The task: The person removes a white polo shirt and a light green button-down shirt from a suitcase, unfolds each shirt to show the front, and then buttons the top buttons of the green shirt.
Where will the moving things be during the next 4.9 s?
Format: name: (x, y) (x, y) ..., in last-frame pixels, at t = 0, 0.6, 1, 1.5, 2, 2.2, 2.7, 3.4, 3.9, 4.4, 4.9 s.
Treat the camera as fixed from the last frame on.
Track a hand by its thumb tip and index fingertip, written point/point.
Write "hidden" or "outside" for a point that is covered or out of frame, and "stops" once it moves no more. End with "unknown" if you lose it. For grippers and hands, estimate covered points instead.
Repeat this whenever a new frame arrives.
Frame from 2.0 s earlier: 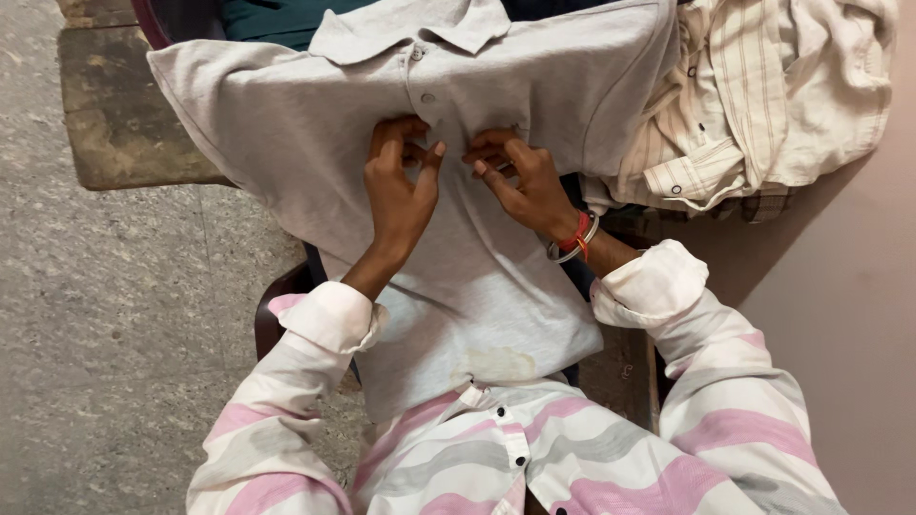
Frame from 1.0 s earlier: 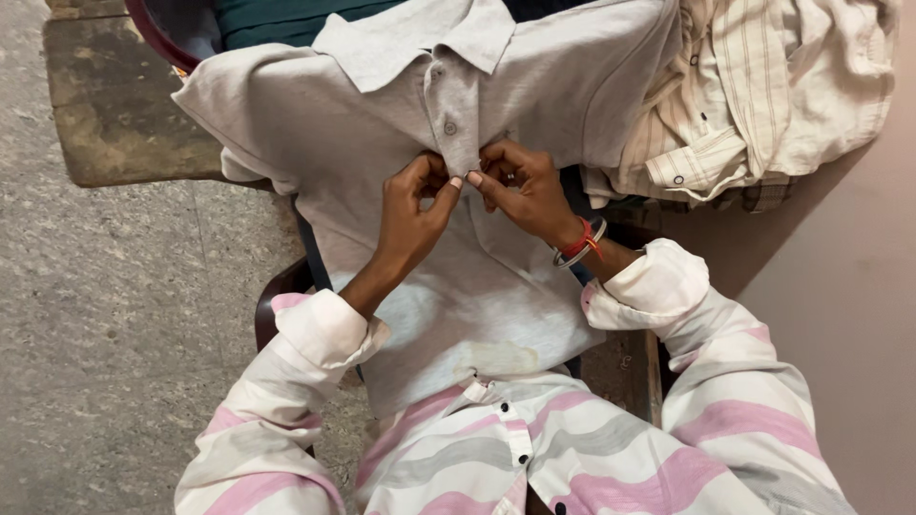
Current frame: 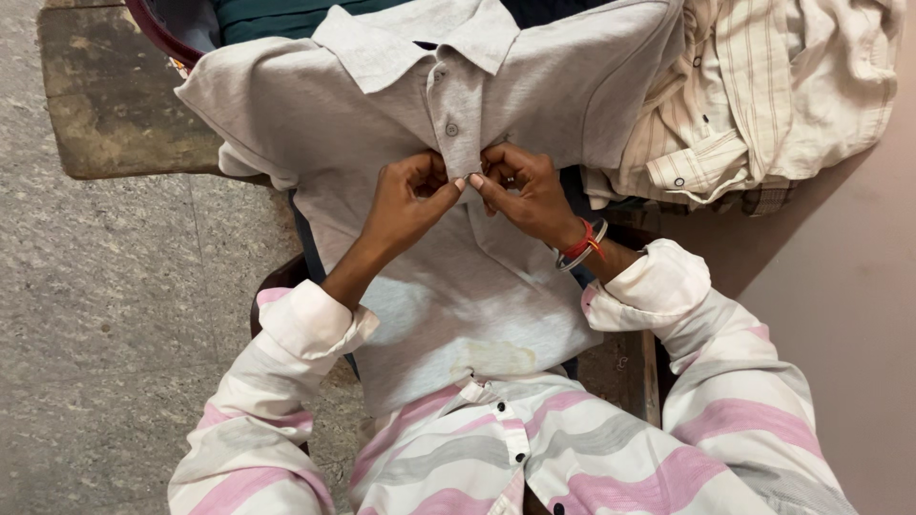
white-grey polo shirt: (459, 212) (460, 212) (461, 213) (462, 212) (453, 220) (450, 224) (452, 227) stops
left hand: (462, 181)/(459, 181) (457, 181)/(447, 183) (464, 177)/(456, 178) (464, 181)/(460, 172) (443, 159)/(438, 144) (441, 154)/(437, 144) (457, 175)/(451, 172) (452, 173)/(440, 179) (456, 172)/(450, 173) (463, 179)/(459, 168) (442, 150)/(434, 132)
right hand: (473, 179)/(478, 175) (472, 183)/(475, 175) (475, 182)/(478, 172) (474, 177)/(480, 168) (465, 200)/(474, 189) (464, 211)/(470, 199) (472, 181)/(475, 154) (467, 179)/(473, 176) (471, 179)/(469, 169) (472, 177)/(472, 168) (469, 184)/(473, 175)

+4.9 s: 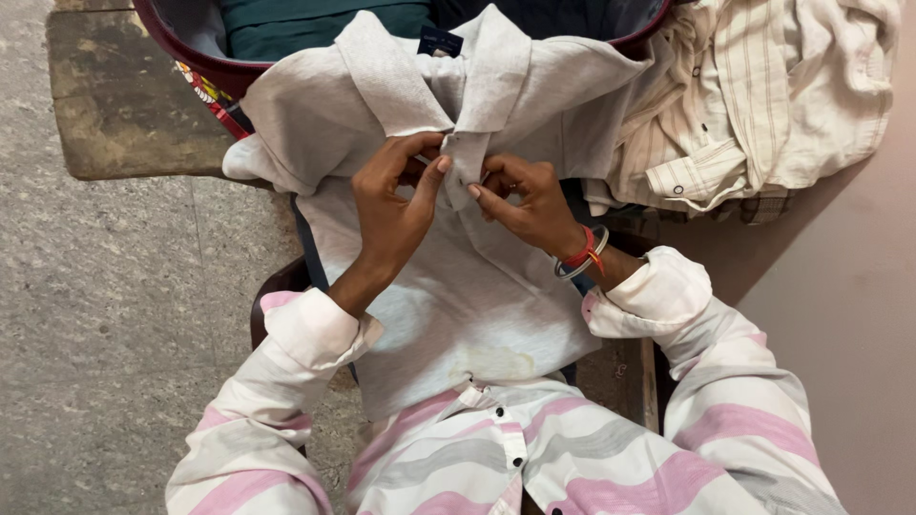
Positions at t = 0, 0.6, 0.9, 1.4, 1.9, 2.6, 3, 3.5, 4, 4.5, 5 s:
white-grey polo shirt: (458, 236) (460, 238) (460, 240) (462, 244) (460, 243) (464, 244) (465, 245) (458, 231) (455, 226) (478, 301) (453, 131)
left hand: (448, 155)/(440, 137) (457, 176)/(451, 177) (458, 175)/(456, 160) (470, 191)/(468, 182) (456, 184)/(454, 180) (469, 193)/(460, 193) (468, 193)/(455, 193) (366, 129)/(349, 108) (319, 171)/(311, 156) (231, 331)/(244, 295) outside
right hand: (472, 190)/(476, 181) (477, 184)/(476, 172) (475, 181)/(475, 174) (477, 185)/(479, 177) (474, 188)/(476, 187) (483, 189)/(484, 190) (479, 194)/(481, 198) (590, 86)/(608, 73) (629, 98)/(628, 113) (751, 221)/(729, 216) outside

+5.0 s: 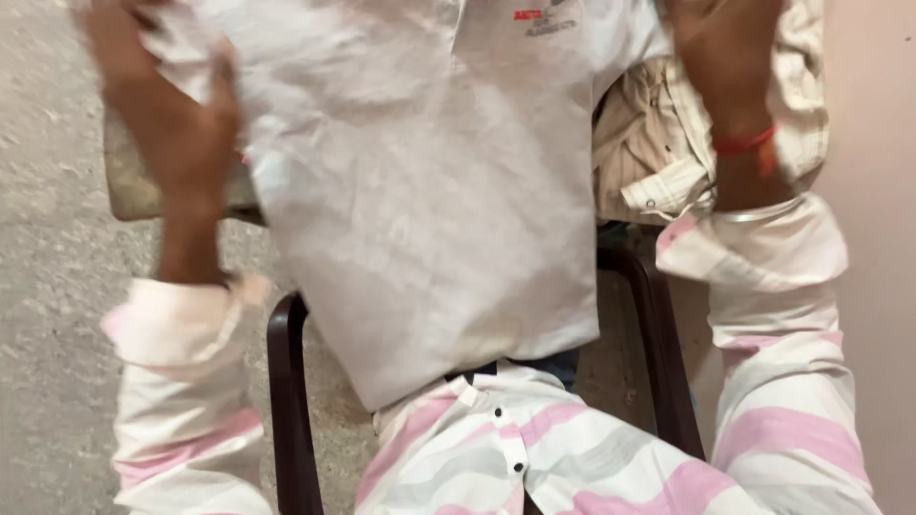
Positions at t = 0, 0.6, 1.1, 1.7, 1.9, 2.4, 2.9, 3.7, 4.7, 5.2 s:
white-grey polo shirt: (437, 164) (432, 144) (447, 128) (440, 176) (441, 163) (456, 175) (449, 167) (438, 171) (438, 208) (444, 197)
left hand: (241, 53)/(209, 31) (363, 266)/(358, 253) (378, 275)/(376, 258) (325, 385)/(323, 355) (393, 360)/(401, 318) (569, 354)/(576, 345) (544, 343)/(563, 338) outside (210, 124)/(205, 90) (224, 128)/(220, 101)
right hand: (642, 20)/(657, 1) (548, 271)/(555, 223) (572, 263)/(565, 229) (595, 361)/(565, 327) (604, 274)/(591, 239) (682, 19)/(681, 38) (734, 63)/(781, 36) outside (648, 10)/outside (671, 72)/(676, 38)

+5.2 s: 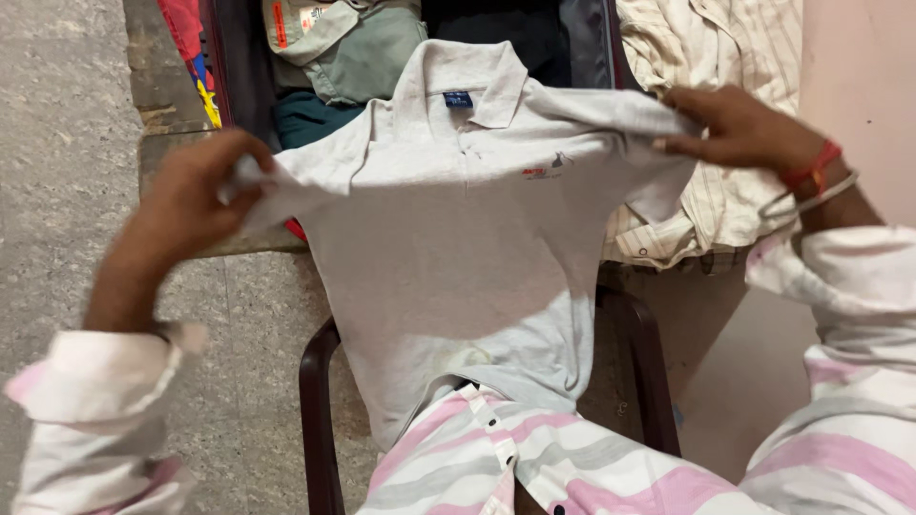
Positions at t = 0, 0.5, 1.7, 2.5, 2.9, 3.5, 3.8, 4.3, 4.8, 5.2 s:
white-grey polo shirt: (458, 250) (450, 204) (460, 194) (456, 210) (459, 200) (459, 200) (459, 175) (448, 162) (426, 87) (440, 123)
left hand: (262, 188)/(261, 165) (153, 104)/(104, 72) (331, 312)/(306, 280) (330, 380)/(333, 365) (336, 408)/(346, 387) (371, 99)/(362, 54) (338, 84)/(319, 37) (240, 50)/(233, 33) (257, 35)/outside (341, 221)/(296, 199)
right hand: (663, 144)/(665, 115) (663, 93)/(677, 52) (627, 281)/(634, 234) (635, 333)/(617, 314) (604, 362)/(588, 343) (553, 77)/(554, 31) (540, 53)/outside (561, 21)/(585, 16) (581, 21)/outside (557, 210)/(585, 177)

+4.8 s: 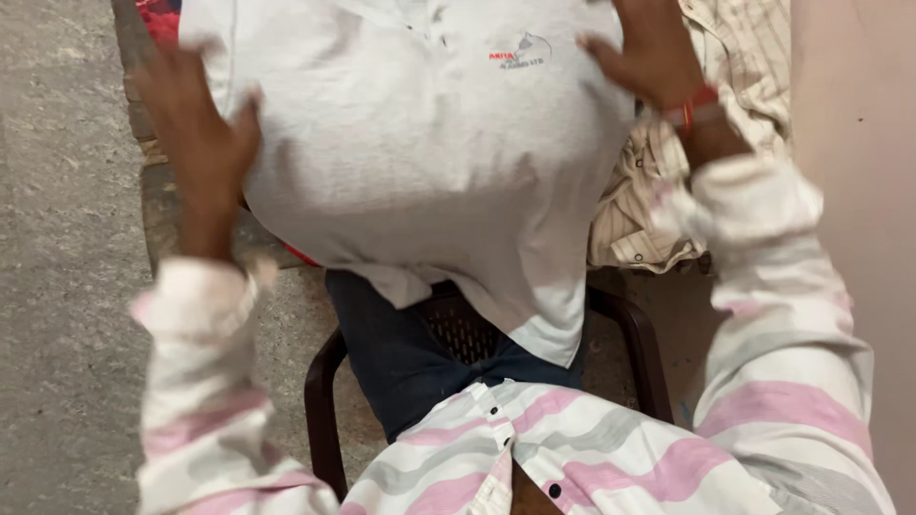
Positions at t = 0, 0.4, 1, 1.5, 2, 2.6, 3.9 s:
white-grey polo shirt: (429, 143) (444, 169) (439, 179) (442, 198) (440, 225) (434, 227) (447, 212)
left hand: (252, 98)/(209, 62) (343, 274)/(297, 251) (293, 287)/(302, 263) (312, 346)/(318, 322) (299, 389)/(288, 374) (562, 376)/(584, 347) (585, 406)/(591, 399)
right hand: (590, 70)/(605, 31) (568, 254)/(595, 218) (651, 248)/(633, 225) (643, 299)/(630, 273) (624, 344)/(613, 326) (648, 95)/(648, 92) (684, 98)/(710, 76)

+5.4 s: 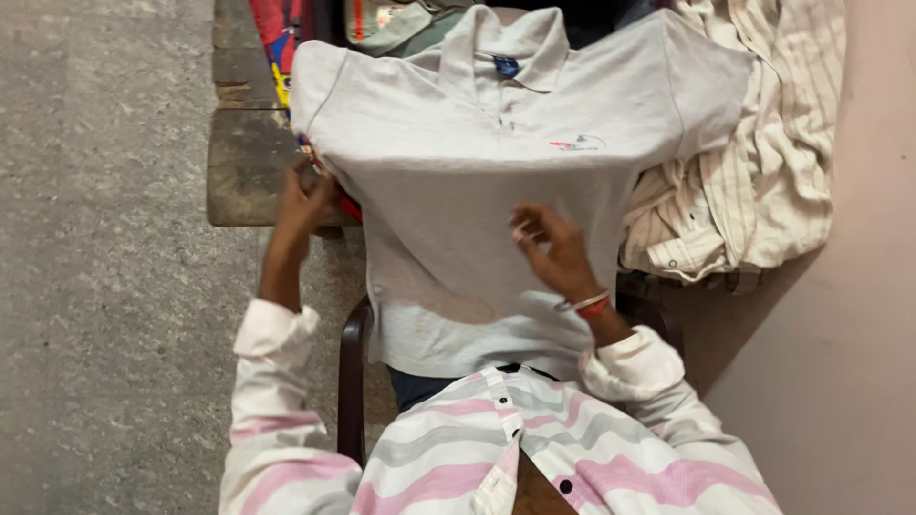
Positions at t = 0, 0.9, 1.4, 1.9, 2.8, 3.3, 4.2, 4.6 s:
left hand: (326, 169)/(304, 152) (433, 102)/(428, 79) (462, 33)/(466, 3) (426, 12)/(431, 2) (447, 8)/(444, 6) (453, 29)/(450, 13) (426, 4)/outside (456, 34)/(452, 16)
right hand: (515, 232)/(514, 209) (582, 73)/(595, 43) (532, 46)/(557, 1) (578, 29)/(575, 18) (566, 24)/(567, 12) (551, 39)/(565, 24) (578, 12)/outside (563, 37)/(572, 21)

